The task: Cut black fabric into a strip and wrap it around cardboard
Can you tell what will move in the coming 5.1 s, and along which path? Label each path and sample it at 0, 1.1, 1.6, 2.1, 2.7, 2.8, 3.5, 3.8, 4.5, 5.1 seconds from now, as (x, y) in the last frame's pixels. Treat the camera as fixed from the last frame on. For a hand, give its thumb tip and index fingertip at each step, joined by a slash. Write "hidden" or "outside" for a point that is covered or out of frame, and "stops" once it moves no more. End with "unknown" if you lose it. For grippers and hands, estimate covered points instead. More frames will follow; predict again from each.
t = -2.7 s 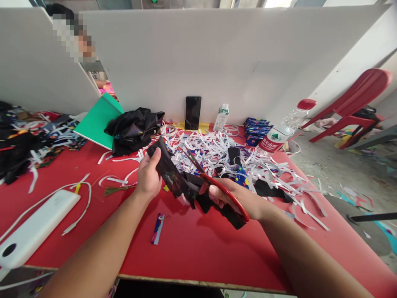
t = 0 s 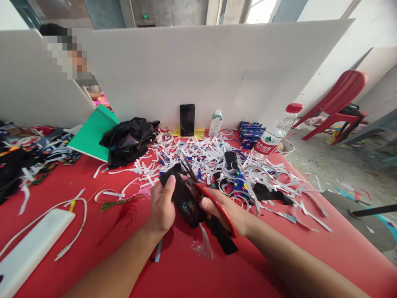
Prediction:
red-handled scissors: (200, 189) (195, 199) (194, 196) (207, 176) (235, 162) (232, 162) (214, 170) (201, 192) stops
black strip with white tassel: (182, 196) (186, 202) (187, 203) (185, 191) (188, 173) (191, 173) (174, 159) (163, 161) stops
left hand: (174, 174)/(184, 178) (168, 173)/(171, 196) (171, 176)/(170, 199) (168, 168)/(175, 186) (185, 181)/(185, 178) (184, 184)/(191, 182) (197, 183)/(191, 182) (186, 176)/(181, 171) (185, 174)/(185, 173) (186, 177)/(187, 175)
right hand: (199, 200)/(197, 207) (183, 213)/(198, 215) (185, 211)/(200, 213) (195, 184)/(206, 195) (213, 167)/(211, 167) (211, 171)/(208, 173) (202, 183)/(203, 185) (195, 209)/(197, 207) (196, 205)/(205, 217) (193, 205)/(200, 215)

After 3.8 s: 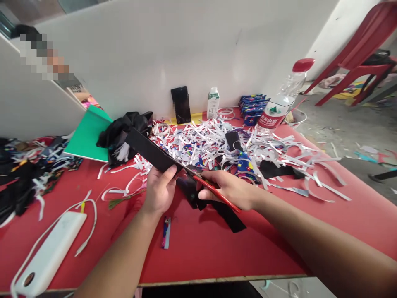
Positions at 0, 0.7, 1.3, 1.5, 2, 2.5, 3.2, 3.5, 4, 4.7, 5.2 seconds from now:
red-handled scissors: (200, 180) (199, 179) (198, 180) (199, 179) (198, 178) (202, 179) (199, 181) (202, 174) (209, 165) (224, 159) (205, 168)
black strip with white tassel: (154, 154) (152, 155) (154, 155) (156, 155) (161, 157) (147, 155) (159, 158) (153, 158) (189, 188) (194, 183) (171, 169)
left hand: (180, 166)/(175, 161) (179, 164)/(180, 163) (181, 167)/(182, 165) (184, 168)/(186, 166) (188, 171)/(191, 168) (170, 161)/(172, 160) (183, 166)/(186, 167) (180, 166)/(179, 164) (182, 172)/(184, 158) (193, 173)/(200, 169) (162, 158)/(168, 166)
right hand: (194, 198)/(198, 194) (194, 194)/(207, 204) (191, 195)/(202, 202) (193, 195)/(199, 203) (196, 193)/(201, 203) (205, 194)/(201, 204) (192, 198)/(200, 202) (198, 193)/(201, 193) (191, 181)/(196, 176) (196, 171)/(205, 174) (195, 178)/(207, 183)

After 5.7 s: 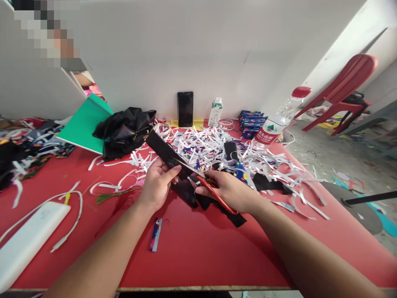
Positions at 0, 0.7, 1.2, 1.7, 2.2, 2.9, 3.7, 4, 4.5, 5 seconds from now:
black strip with white tassel: (169, 156) (164, 155) (162, 156) (163, 157) (164, 158) (167, 159) (170, 161) (169, 162) (172, 163) (176, 165)
left hand: (183, 166)/(174, 159) (178, 163)/(172, 160) (178, 163)/(173, 160) (179, 164)/(174, 161) (184, 167)/(177, 165) (184, 168)/(179, 165) (185, 171)/(183, 167) (186, 172)/(182, 168) (187, 174)/(185, 169) (189, 177)/(188, 172)

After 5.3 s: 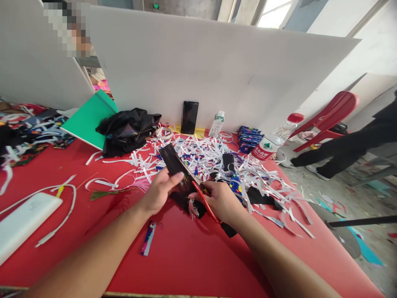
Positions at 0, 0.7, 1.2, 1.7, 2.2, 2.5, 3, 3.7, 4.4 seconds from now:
red-handled scissors: (196, 184) (196, 186) (200, 183) (196, 183) (195, 184) (195, 184) (213, 169) (195, 187) (193, 187)
black strip with white tassel: (177, 171) (178, 177) (177, 175) (178, 174) (177, 172) (178, 174) (183, 181) (182, 189) (182, 189)
left hand: (183, 173)/(184, 170) (180, 169)/(180, 168) (178, 166)/(179, 162) (178, 166)/(176, 164) (179, 166)/(176, 165) (180, 167)/(177, 165) (185, 173)/(184, 171) (185, 174)/(181, 180) (185, 176)/(177, 186)
right hand: (186, 192)/(204, 200) (185, 195)/(209, 202) (190, 191)/(204, 194) (189, 191)/(204, 195) (189, 195)/(207, 199) (189, 196)/(208, 200) (200, 173)/(205, 185) (186, 201)/(197, 205) (183, 196)/(203, 202)

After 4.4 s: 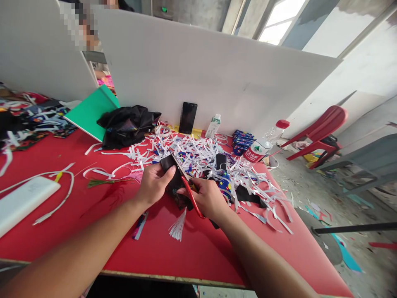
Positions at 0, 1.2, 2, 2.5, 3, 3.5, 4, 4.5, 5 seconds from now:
red-handled scissors: (185, 180) (192, 177) (197, 180) (198, 179) (195, 179) (195, 179) (193, 178) stops
black strip with white tassel: (175, 180) (169, 187) (161, 183) (158, 186) (159, 187) (159, 191) stops
left hand: (178, 168)/(171, 178) (177, 169)/(178, 171) (185, 175)/(181, 179) stops
right hand: (175, 187)/(194, 195) (182, 186)/(196, 188) (196, 188)/(209, 188) (197, 185)/(207, 185) (195, 187)/(205, 185) (200, 185)/(207, 184) (200, 184)/(202, 181) (193, 185)/(200, 181) (198, 182)/(203, 182)

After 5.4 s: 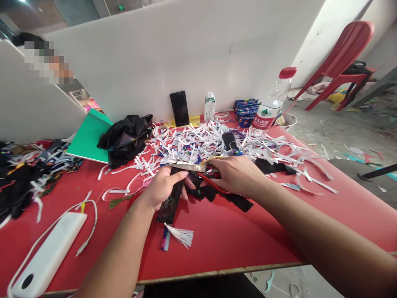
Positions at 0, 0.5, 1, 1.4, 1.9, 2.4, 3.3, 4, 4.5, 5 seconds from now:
red-handled scissors: (200, 169) (202, 169) (207, 160) (206, 168) (207, 167) (205, 166) (204, 156) (215, 148) (234, 134) (220, 141)
black strip with white tassel: (171, 197) (172, 200) (173, 190) (173, 190) (173, 192) (174, 194) (175, 190) (184, 166) (206, 175) (196, 191)
left hand: (193, 173)/(193, 174) (195, 174)/(192, 184) (189, 169)/(191, 169) (190, 170)/(189, 176) (191, 170)/(191, 175) (192, 169)/(189, 174) (182, 159)/(190, 171) (163, 150)/(166, 153) (201, 187)/(199, 175) (210, 175)/(203, 177)
right hand: (204, 177)/(210, 170) (212, 172)/(216, 171) (204, 169)/(216, 166) (204, 178)/(212, 168) (210, 173)/(220, 168) (209, 171)/(214, 165) (203, 163)/(216, 164) (200, 165)/(204, 159) (213, 148)/(216, 142) (206, 151)/(210, 153)

